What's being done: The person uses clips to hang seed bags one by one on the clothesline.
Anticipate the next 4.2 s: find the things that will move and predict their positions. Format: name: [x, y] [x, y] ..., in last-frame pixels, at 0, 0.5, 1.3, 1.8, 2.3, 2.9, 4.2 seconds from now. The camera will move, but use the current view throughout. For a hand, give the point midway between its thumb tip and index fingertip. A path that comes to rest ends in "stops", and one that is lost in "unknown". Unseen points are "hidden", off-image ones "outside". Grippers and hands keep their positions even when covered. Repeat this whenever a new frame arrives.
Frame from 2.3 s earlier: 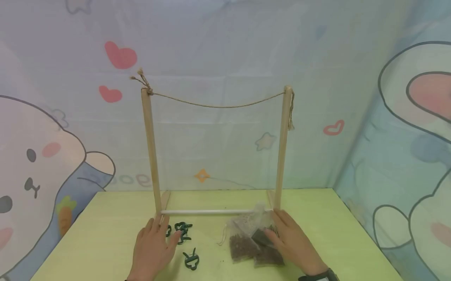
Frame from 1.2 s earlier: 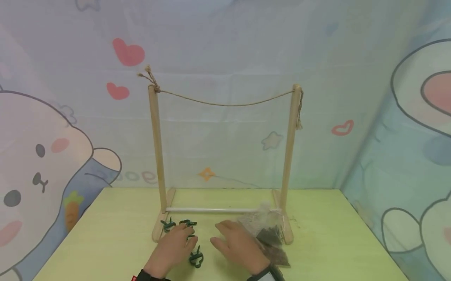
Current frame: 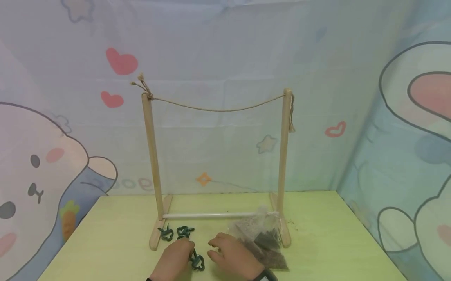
green plastic clip: [198, 261] [214, 239] [223, 232] [221, 237] [207, 225] [206, 226] [194, 196]
mesh bag of brown seeds: [247, 244] hidden hidden hidden [241, 247] [229, 253] [238, 241]
left hand: [198, 248] [213, 232] [223, 222] [226, 224] [215, 217] [214, 217] [204, 188]
right hand: [215, 241] [227, 224] [230, 228] [227, 232] [254, 231] [243, 236] [243, 223]

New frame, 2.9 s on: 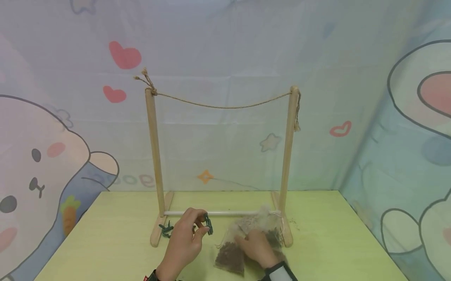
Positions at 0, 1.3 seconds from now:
green plastic clip: [209, 224] [197, 194]
mesh bag of brown seeds: [231, 252] [241, 240]
left hand: [216, 216] [207, 186]
right hand: [245, 234] [245, 222]

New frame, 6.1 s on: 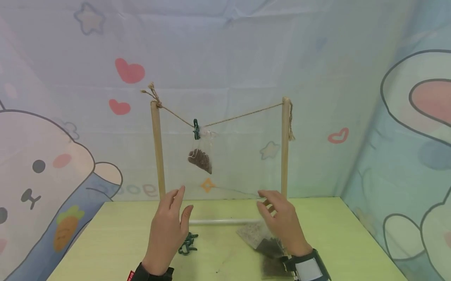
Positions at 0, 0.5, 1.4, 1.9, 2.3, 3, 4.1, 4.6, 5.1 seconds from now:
green plastic clip: [187, 248] [189, 248] [192, 248] [194, 249] [195, 251] [219, 236] [221, 236] [210, 228] [206, 228]
left hand: [198, 192] [203, 211] [203, 239] [201, 244] [207, 239] [223, 227] [227, 225] [217, 217] [213, 218]
right hand: [261, 193] [260, 211] [223, 232] [222, 237] [225, 233] [226, 230] [225, 230] [255, 214] [270, 219]

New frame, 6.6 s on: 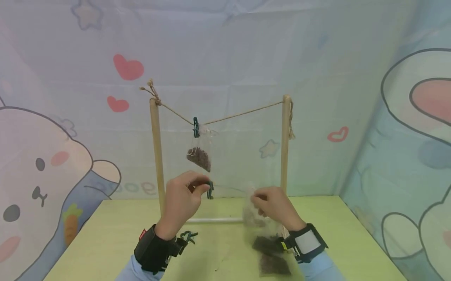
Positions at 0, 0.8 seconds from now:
green plastic clip: [210, 190] [210, 124]
mesh bag of pale seeds: [253, 218] [237, 161]
left hand: [218, 180] [215, 122]
right hand: [257, 198] [242, 150]

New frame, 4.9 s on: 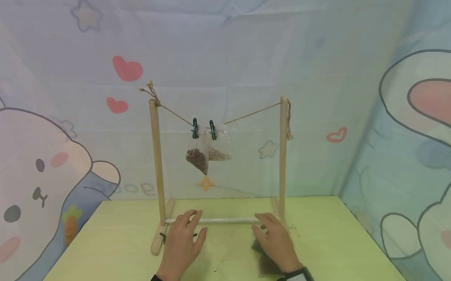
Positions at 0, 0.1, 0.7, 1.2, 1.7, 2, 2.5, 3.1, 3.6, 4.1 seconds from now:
green plastic clip: hidden hidden [190, 237] [191, 239] [194, 250] [201, 240] [220, 233] [227, 235] [227, 239] [217, 234]
left hand: [212, 214] [209, 213] [200, 227] [200, 238] [203, 246] [214, 238] [228, 226] [229, 225] [230, 228] [223, 223]
right hand: [257, 214] [254, 216] [233, 233] [228, 239] [229, 240] [230, 235] [229, 228] [232, 230] [231, 234] [263, 216]

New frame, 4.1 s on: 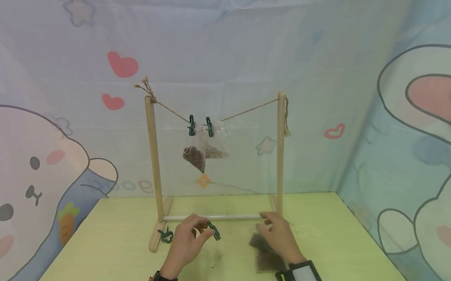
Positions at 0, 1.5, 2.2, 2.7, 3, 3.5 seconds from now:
green plastic clip: [214, 231] [215, 238] [217, 218] [225, 174] [227, 147] [224, 119]
mesh bag of black seeds: [259, 241] [264, 235] [268, 233] hidden [272, 183] [261, 162]
left hand: [221, 220] [220, 225] [223, 208] [228, 167] [230, 142] [229, 117]
right hand: [261, 213] [276, 222] [271, 222] [270, 195] [266, 173] [259, 149]

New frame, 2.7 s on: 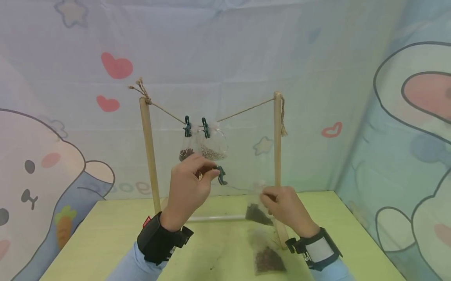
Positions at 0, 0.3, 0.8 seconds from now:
green plastic clip: [221, 176] [223, 148] [219, 120]
mesh bag of black seeds: [258, 209] [255, 188] [252, 164]
left hand: [225, 168] [226, 143] [225, 118]
right hand: [268, 196] [264, 174] [256, 149]

